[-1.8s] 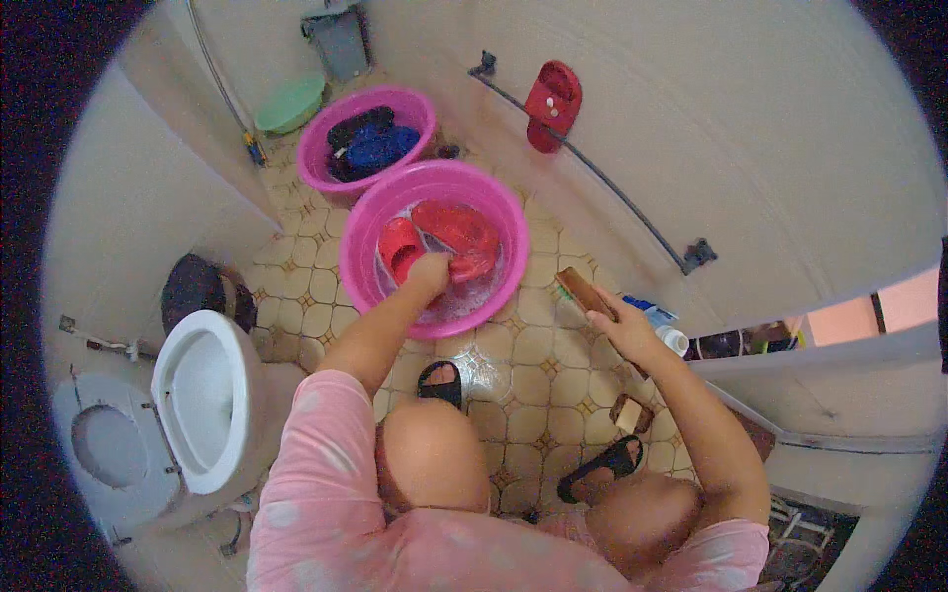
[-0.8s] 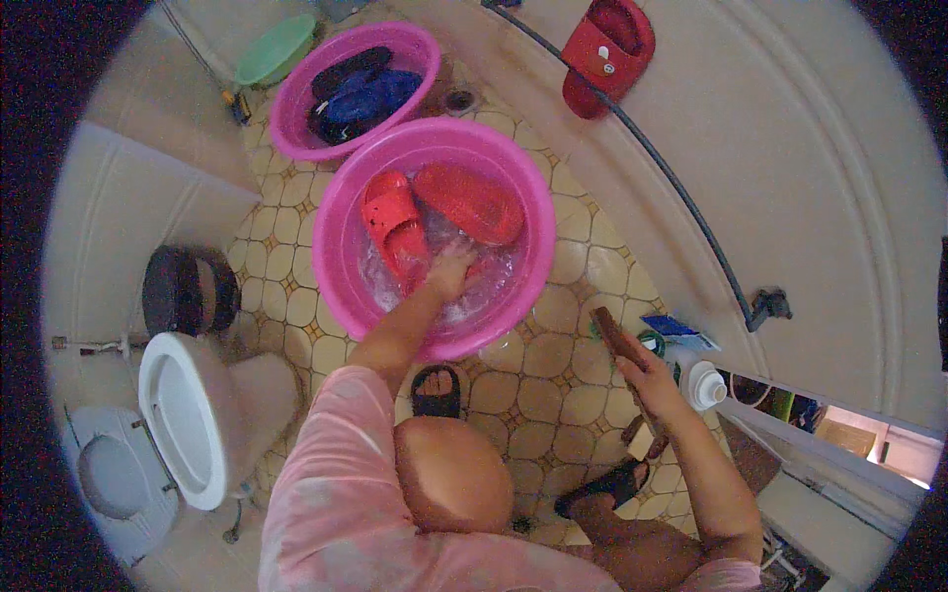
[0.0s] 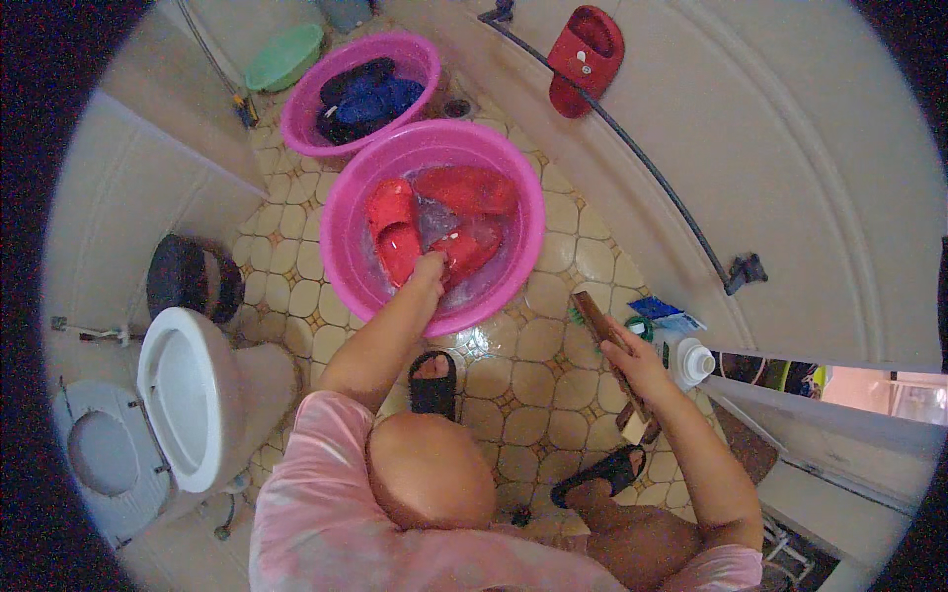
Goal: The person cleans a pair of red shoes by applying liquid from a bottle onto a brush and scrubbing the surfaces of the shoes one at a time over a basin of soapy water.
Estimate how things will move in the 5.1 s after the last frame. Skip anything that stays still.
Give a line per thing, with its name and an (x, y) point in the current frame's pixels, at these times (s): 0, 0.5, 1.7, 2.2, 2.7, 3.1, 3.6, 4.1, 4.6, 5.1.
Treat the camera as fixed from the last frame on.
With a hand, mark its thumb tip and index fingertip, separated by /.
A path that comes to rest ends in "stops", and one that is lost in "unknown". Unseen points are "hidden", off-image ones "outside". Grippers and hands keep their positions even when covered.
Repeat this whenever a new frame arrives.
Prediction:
dark red slipper with white charms: (465, 250) (472, 208) (580, 191) stops
bright red slipper: (394, 229) (394, 229) (394, 229) (394, 229) (403, 248) (422, 264) (433, 269) (435, 250) (473, 239) (559, 361)
wooden scrub brush with green bristles: (598, 327) (608, 261) (615, 174) (622, 195) (581, 241) (585, 262) (596, 277) (603, 280) (661, 330) (636, 385)
left hand: (443, 250)/(447, 246) (448, 227)/(455, 211) (554, 312)/(561, 313) (544, 301)/(550, 303) (403, 245)/(395, 212) (451, 263)/(419, 228) (449, 263)/(416, 231) (406, 234)/(405, 222) (447, 189)/(462, 178) (561, 327)/(577, 309)
right hand: (602, 349)/(608, 316) (594, 302)/(610, 263) (598, 187)/(615, 176) (603, 206)/(626, 191) (574, 262)/(585, 243) (569, 281)/(584, 261) (580, 299)/(594, 281) (590, 305)/(601, 284) (645, 352)/(643, 337) (629, 391)/(611, 408)

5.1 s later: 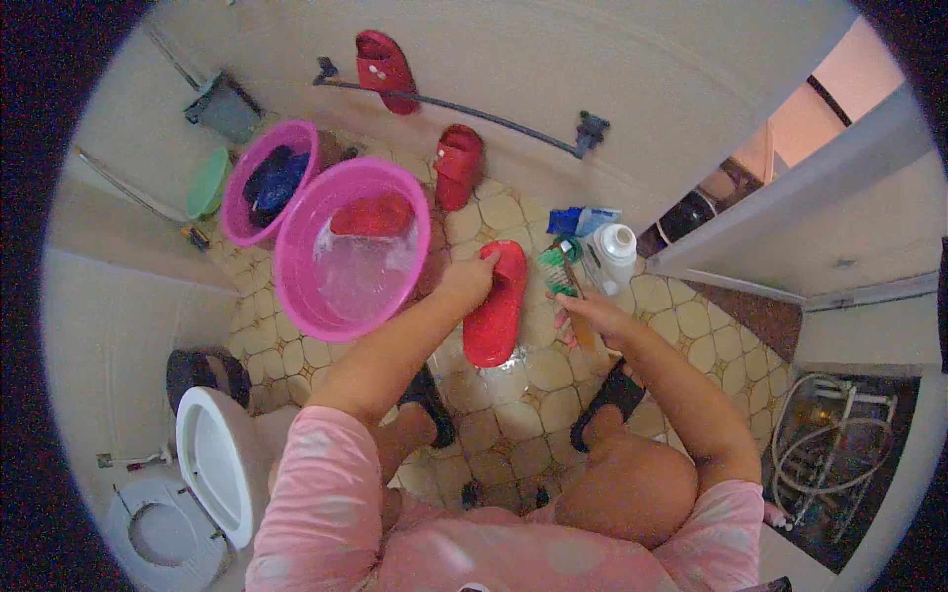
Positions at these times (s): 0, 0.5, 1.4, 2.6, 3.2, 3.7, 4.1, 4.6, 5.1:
wooden scrub brush with green bristles: (567, 289) (576, 308) (543, 309) (497, 232) (526, 250) (530, 248) (527, 252) (533, 250) (536, 250)
left hand: (484, 274)/(495, 255) (521, 292)/(516, 272) (535, 297)/(546, 305) (501, 242)/(493, 214) (525, 271)/(524, 231) (531, 272)/(529, 239) (528, 271)/(525, 233) (534, 273)/(529, 238) (535, 278)/(533, 244)
right hand: (559, 296)/(559, 323) (565, 323)/(570, 309) (612, 289)/(623, 277) (612, 258)/(641, 242) (614, 267)/(654, 248) stops

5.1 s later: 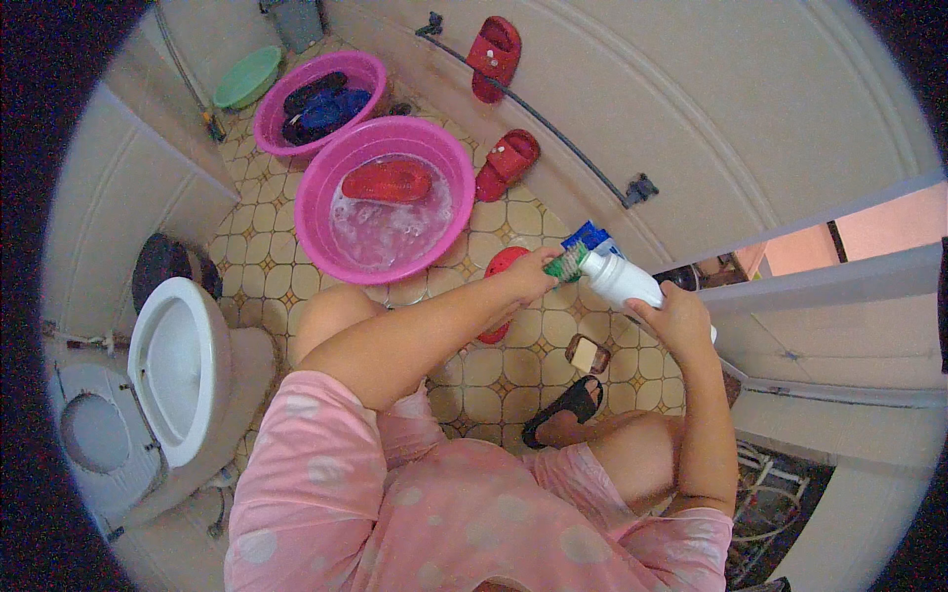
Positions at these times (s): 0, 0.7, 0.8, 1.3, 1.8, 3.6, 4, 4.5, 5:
wooden scrub brush with green bristles: (560, 265) (560, 267) (559, 267) (569, 259) (527, 257) (522, 294) (509, 289) (527, 278) (517, 284)
white detergent bottle: (631, 289) (631, 289) (630, 288) (633, 289) (623, 296) (613, 281) stops
left hand: (553, 287)/(557, 259) (553, 288)/(557, 263) (553, 287)/(559, 260) (570, 271)/(570, 243) (523, 260)/(521, 236) (497, 306)/(508, 286) (488, 312)/(497, 296) stops
right hand: (629, 305)/(662, 298) (630, 307)/(663, 300) (629, 306)/(662, 300) (650, 293)/(648, 299) (652, 293)/(633, 305) (524, 305)/(529, 293) (504, 307)/(513, 289) (518, 293)/(525, 280) (517, 296)/(527, 282)

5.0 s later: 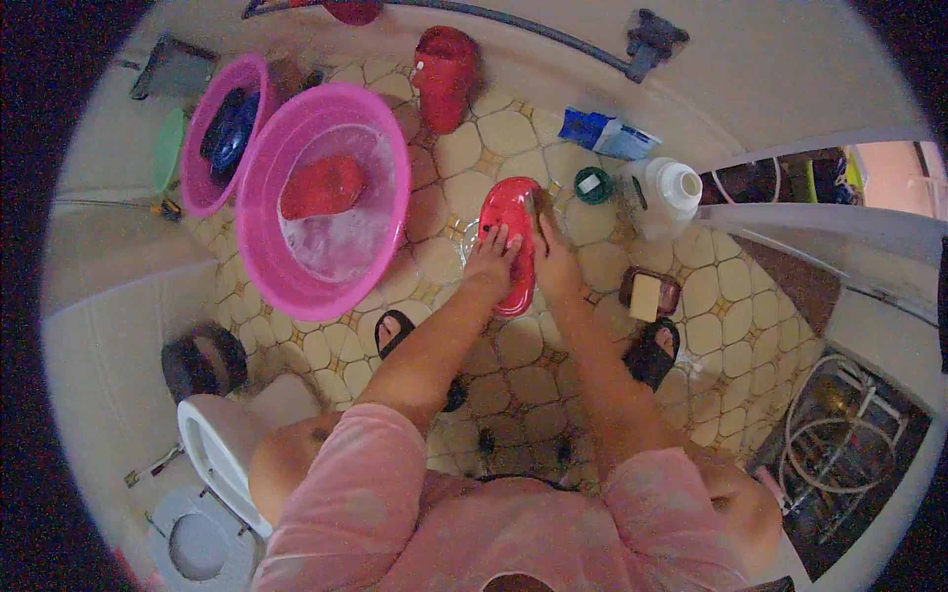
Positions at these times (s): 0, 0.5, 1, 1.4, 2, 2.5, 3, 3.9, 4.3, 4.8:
bright red slipper: (510, 244) (509, 243) (509, 243) (513, 241) (522, 242) (502, 235) stops
wooden scrub brush with green bristles: (535, 223) (543, 220) (547, 214) (547, 199) (545, 201) (539, 235) (520, 232) (520, 250) (510, 261) (515, 260)
left hand: (508, 273)/(520, 238) (507, 273)/(522, 234) (507, 276)/(521, 235) (510, 275)/(524, 235) (514, 263)/(521, 230) (506, 230)/(512, 236) (490, 232)/(506, 238) stops
right hand: (539, 240)/(547, 216) (547, 238)/(552, 220) (545, 230)/(550, 211) (545, 213)/(554, 193) (541, 215)/(548, 194) (544, 255)/(547, 233) (522, 255)/(526, 229) (512, 270)/(515, 241) (506, 283)/(511, 254) (513, 279)/(516, 252)

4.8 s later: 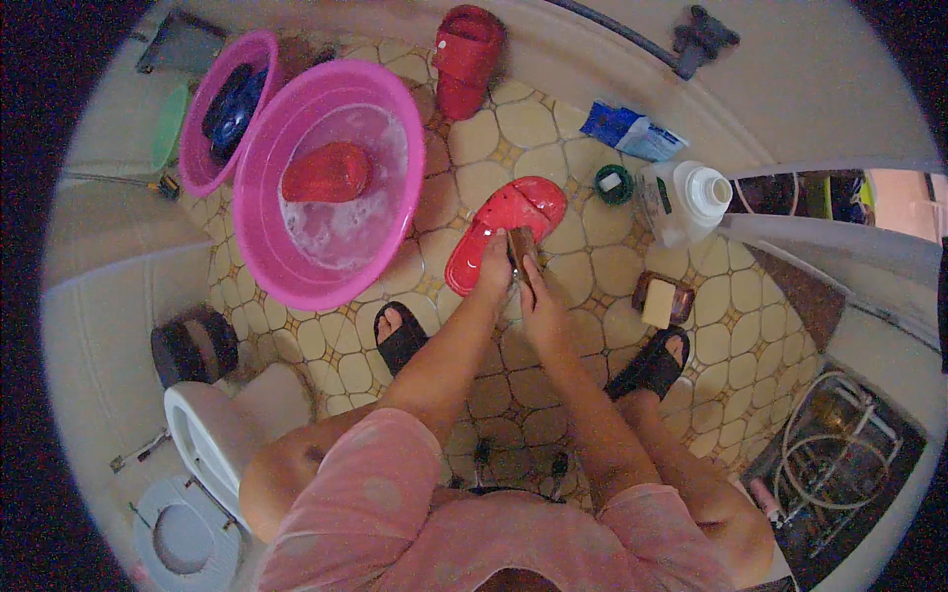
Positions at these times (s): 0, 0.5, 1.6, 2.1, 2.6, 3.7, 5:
wooden scrub brush with green bristles: (523, 258) (539, 262) (523, 258) (530, 263) (529, 263) (513, 241) (525, 220)
right hand: (520, 277)/(525, 249) (539, 282)/(548, 256) (521, 278)/(517, 252) (531, 286)/(528, 257) (531, 288)/(528, 260) (518, 268)/(516, 238) (527, 247)/(532, 221)

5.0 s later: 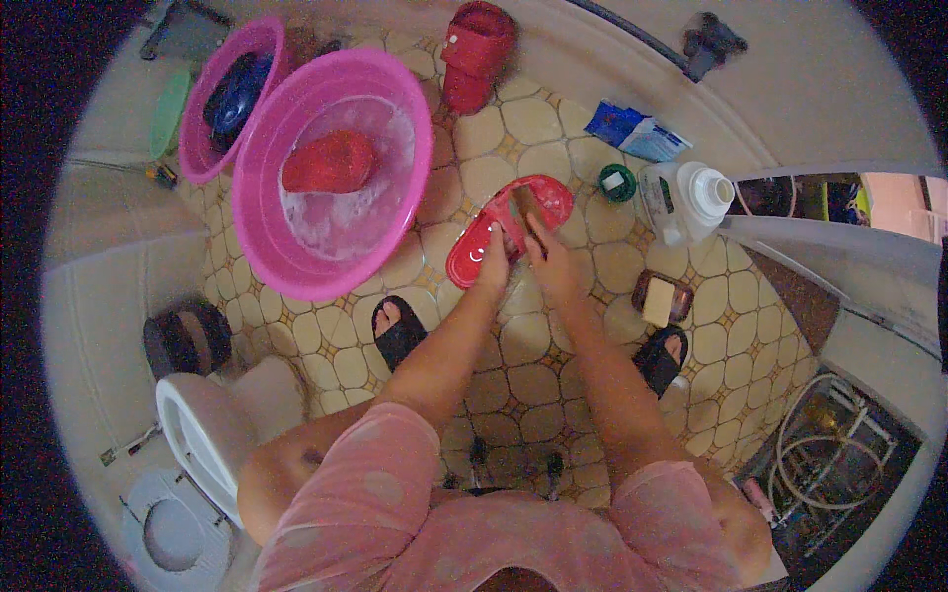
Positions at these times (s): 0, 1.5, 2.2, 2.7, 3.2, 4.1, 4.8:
wooden scrub brush with green bristles: (529, 216) (548, 226) (536, 221) (543, 266) (540, 243) (522, 227) (537, 250)
left hand: (494, 224)/(522, 228) (529, 251)/(533, 242) (528, 248)/(531, 241) (515, 240)/(500, 223) (515, 247)/(508, 231) (523, 251)/(522, 234) (525, 253)/(519, 235)
right hand: (530, 243)/(535, 218) (545, 255)/(551, 229) (539, 248)/(542, 224) (545, 290)/(552, 263) (539, 270)/(549, 246) (526, 252)/(529, 228) (537, 273)/(540, 245)

